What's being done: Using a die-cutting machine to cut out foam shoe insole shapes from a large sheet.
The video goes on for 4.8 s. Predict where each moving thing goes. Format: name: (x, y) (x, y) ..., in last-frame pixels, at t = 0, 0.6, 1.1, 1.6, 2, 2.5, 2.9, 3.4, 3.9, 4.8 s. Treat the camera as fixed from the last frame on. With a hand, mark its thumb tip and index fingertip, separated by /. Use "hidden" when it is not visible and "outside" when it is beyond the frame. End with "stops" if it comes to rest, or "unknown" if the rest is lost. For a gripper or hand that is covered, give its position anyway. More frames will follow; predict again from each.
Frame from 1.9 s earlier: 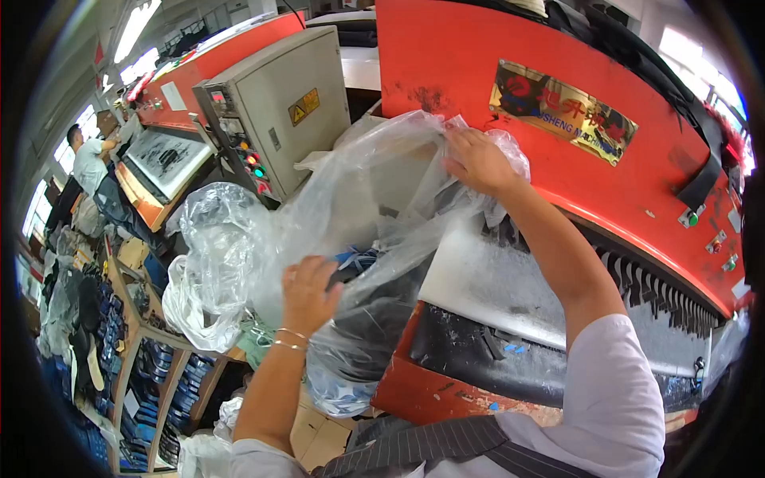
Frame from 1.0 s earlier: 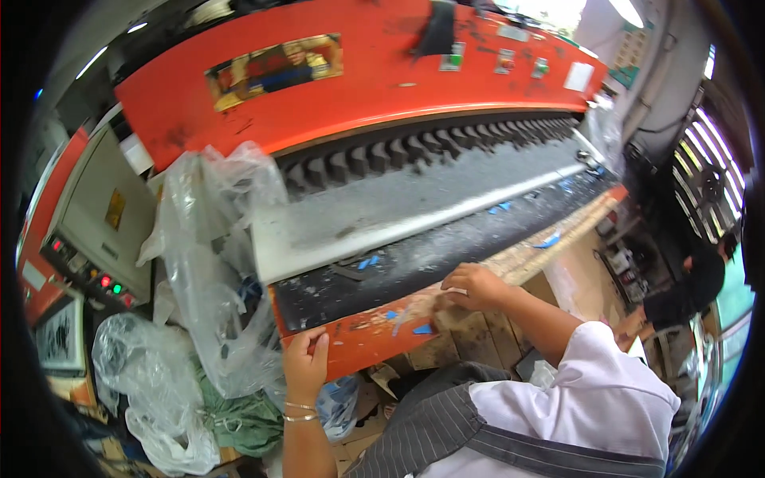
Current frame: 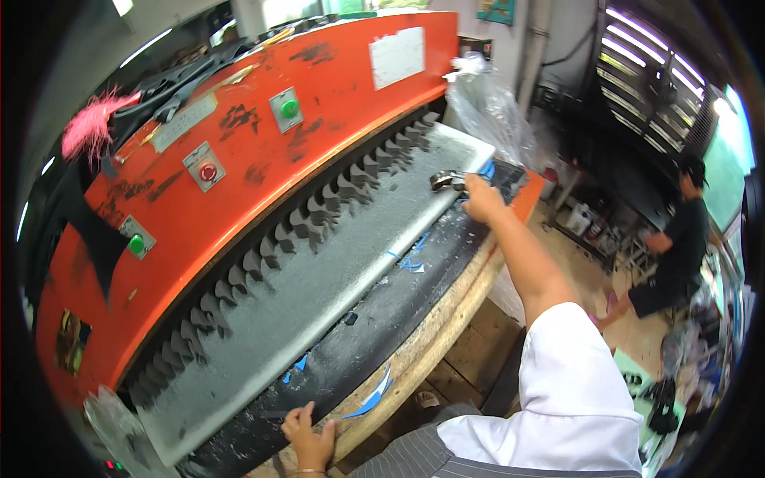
curved metal cutting die: (452, 182) (441, 271) (409, 304) stops
large dark gray foam sheet: (293, 233) (293, 233) (300, 245) (296, 235) (305, 230) (307, 266) (316, 288) (293, 292) (308, 291) (321, 288)
left hand: (329, 424)/(309, 407) (324, 423)/(309, 412) (211, 317)/(214, 334) (188, 295)/(200, 292) (196, 293)/(207, 289) (208, 342)/(217, 343) (235, 386)/(243, 376) (194, 390)/(204, 373) (214, 366)/(232, 365) (225, 360)/(238, 366)
right hand: (466, 205)/(467, 175) (463, 289)/(472, 276) (349, 175)/(363, 177) (335, 161)/(335, 172) (341, 171)/(348, 180) (368, 199)/(375, 212) (403, 211)/(401, 230) (400, 167)/(391, 176) (395, 197)/(404, 200) (400, 204)/(418, 199)

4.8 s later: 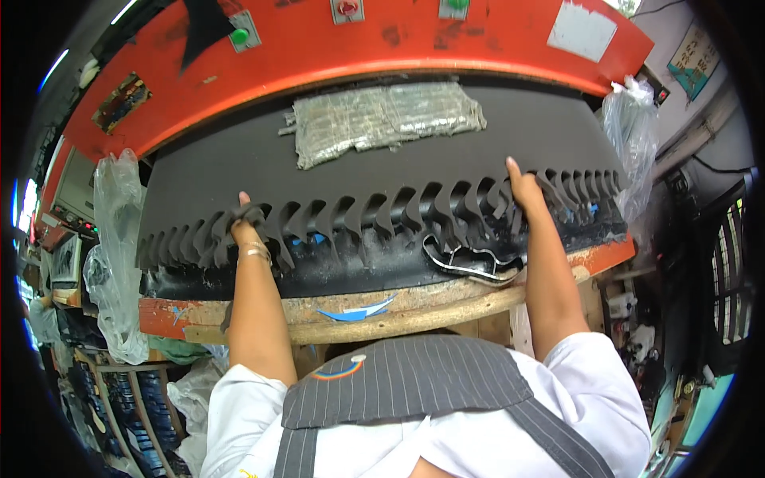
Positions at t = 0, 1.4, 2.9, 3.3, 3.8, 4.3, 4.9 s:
curved metal cutting die: (469, 261) (469, 261) (163, 218) (159, 209) (161, 208) (150, 220) (140, 221)
large dark gray foam sheet: (382, 179) (331, 191) (314, 180) (316, 172) stops
orange sliding press table with cutting board: (377, 269) (377, 269) (377, 269) (377, 269) (377, 269) (377, 269) (230, 271)
left hand: (249, 192)/(257, 204) (318, 238)/(309, 217) (170, 262)/(155, 252) (139, 248)/(137, 233) (149, 243)/(147, 234) (152, 257)/(149, 247) (137, 237)/(133, 230)
right hand: (507, 159)/(521, 167) (375, 71)/(392, 53) (170, 211)/(155, 218) (174, 228)/(157, 204) (165, 248)/(168, 212) unknown

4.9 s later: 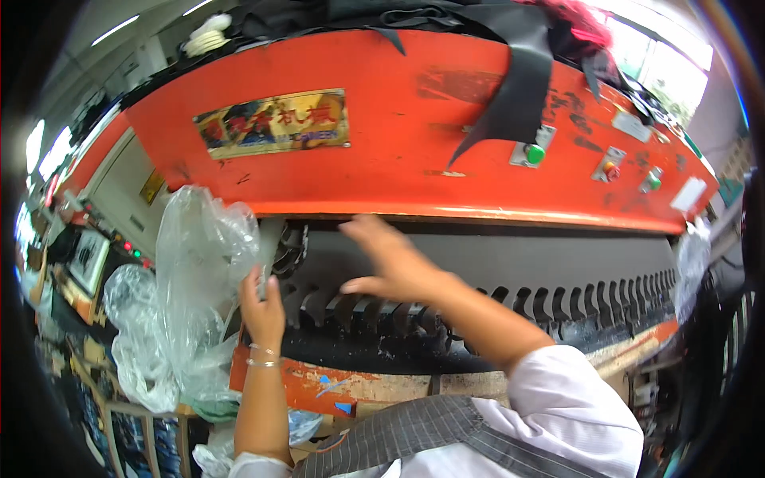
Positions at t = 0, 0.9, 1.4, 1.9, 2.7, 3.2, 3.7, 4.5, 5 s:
curved metal cutting die: (290, 249) (290, 249) (290, 249) (290, 249) (290, 249) (290, 249) (290, 249) (262, 215) (236, 399)
large dark gray foam sheet: (490, 269) (490, 269) (490, 269) (490, 269) (490, 269) (490, 269) (448, 270) (459, 267) (465, 270)
orange sliding press table with cutting board: (442, 353) (516, 350) (516, 350) (476, 370) (430, 361) (366, 408) (427, 394) stops
left hand: (274, 279)/(262, 266) (555, 272)/(541, 279) (433, 368)/(424, 372) (431, 367)/(422, 371) (407, 379)/(399, 384) (279, 329)/(281, 337) (285, 328)/(284, 310) (262, 267)/(255, 252) (250, 429)/(247, 425)
right hand: (350, 292)/(349, 225) (681, 181)/(691, 188) (671, 191)/(684, 194) (472, 392)/(474, 361) (443, 392)/(440, 383) (317, 409)/(316, 401) (343, 429)/(339, 421) (345, 417)/(340, 409) (308, 427)/(299, 388)

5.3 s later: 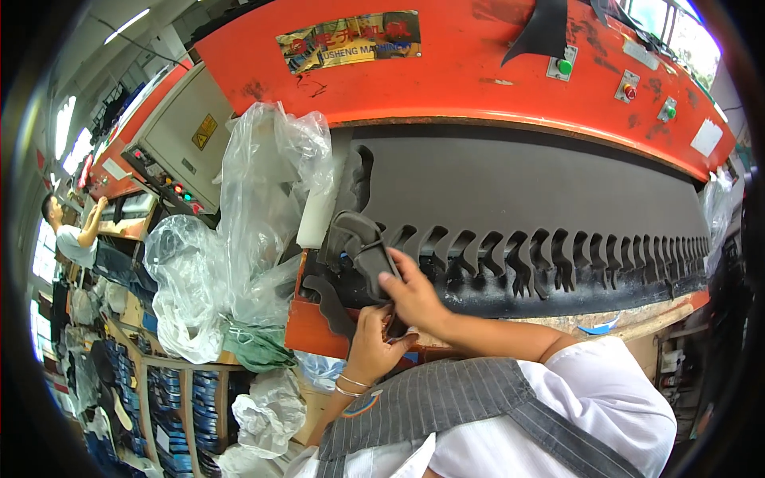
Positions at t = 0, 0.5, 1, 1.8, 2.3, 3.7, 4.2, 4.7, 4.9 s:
curved metal cutting die: (377, 272) (426, 287) (452, 290) (408, 175) (390, 180) (394, 165) stops
stack of gray foam cutouts: (356, 233) (355, 299) (424, 280) (432, 305) (448, 234) stops
left hand: (415, 338)/(393, 312) (382, 299)/(368, 282) (454, 326)/(430, 283) (447, 335)/(446, 297) (378, 225)/(368, 215) (622, 156)/(614, 155) (576, 212)/(559, 224) (482, 268)/(470, 271) (484, 282)/(474, 283)
right hand: (380, 274)/(385, 249) (442, 300)/(427, 283) (438, 308)/(433, 299) (414, 164)/(420, 157) (400, 235)/(400, 180) (704, 137)/(708, 136) (704, 140)/(713, 154) (667, 154)/(674, 148) (558, 263)/(565, 244)

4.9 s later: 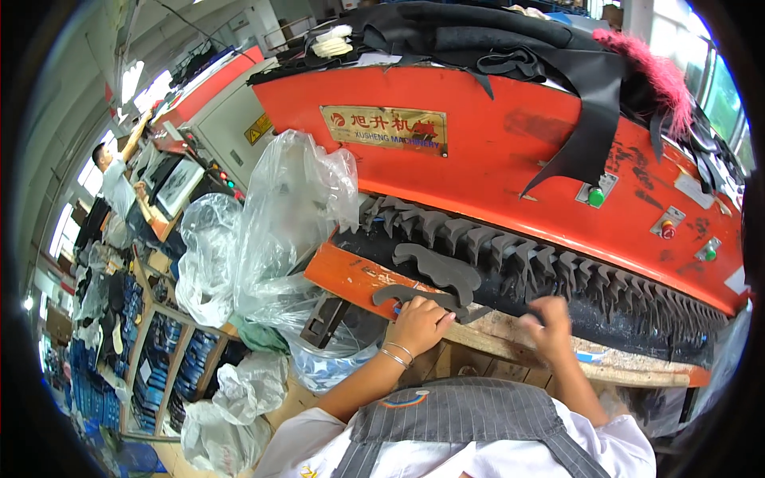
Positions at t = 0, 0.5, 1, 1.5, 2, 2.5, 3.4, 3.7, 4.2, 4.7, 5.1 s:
curved metal cutting die: (412, 198) (412, 198) (412, 198) (412, 198) (403, 211) (399, 202) (495, 248) (494, 245) (449, 301) (461, 230) (406, 213)
orange sliding press table with cutting board: (502, 299) (498, 303) (495, 313) (484, 356) stops
stack of gray foam cutouts: hidden hidden hidden hidden hidden hidden (399, 197) (405, 192) (441, 305) (423, 320) (425, 311)
left hand: (451, 318)/(444, 316) (451, 305)/(442, 308) (435, 305)/(426, 310) (378, 242)/(382, 238) (379, 249)/(382, 242) (383, 222)/(386, 212) (399, 212)/(395, 207) (407, 203)/(404, 198) (432, 320)/(444, 286) (424, 343)/(443, 321) (390, 267)/(391, 251)
right hand: (521, 321)/(533, 307) (470, 342)/(484, 323) (461, 352)/(464, 344) (379, 254)/(381, 252) (390, 252)/(396, 248) (389, 221)/(390, 218) (494, 264)/(510, 261) (491, 267)/(507, 250) (443, 346)/(443, 322) (466, 244)/(476, 260) (407, 232)/(428, 234)

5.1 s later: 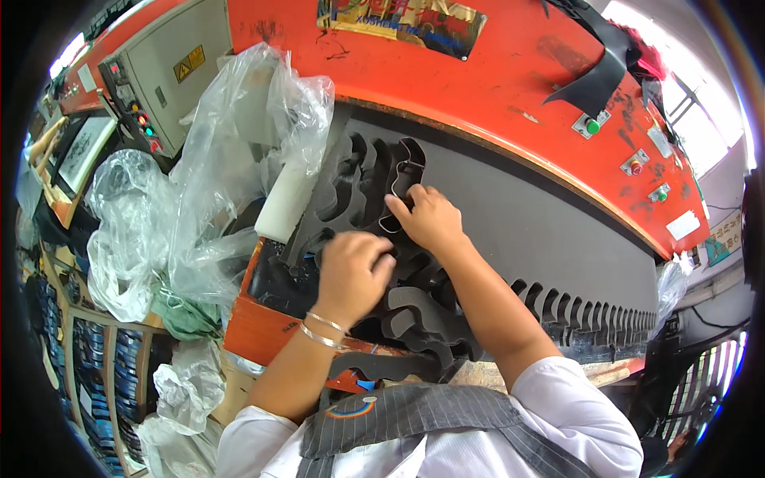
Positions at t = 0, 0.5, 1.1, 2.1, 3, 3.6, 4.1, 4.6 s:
curved metal cutting die: (402, 185) (395, 176) (494, 140) (494, 140) (494, 140) (494, 140) (432, 163) (436, 162)
orange sliding press table with cutting board: (466, 347) (466, 347) (466, 347) (466, 347) (531, 270) (520, 255) (515, 291) (515, 291)
stack of gray foam cutouts: (428, 311) (428, 311) (428, 311) (428, 311) (503, 245) (513, 335) stops
left hand: (389, 264)/(388, 241) (375, 240)/(374, 223) (461, 176)/(458, 166) (538, 275)/(528, 280) (495, 286)/(484, 289) (495, 309)/(476, 310) (408, 217)/(400, 213) (436, 190)/(425, 157)
right hand: (393, 209)/(414, 209) (387, 241)/(409, 197) (551, 216)/(581, 177) (685, 207)/(691, 213) (540, 268)/(524, 256) (578, 264)/(573, 251) (416, 190)/(416, 175) (425, 177)/(430, 184)

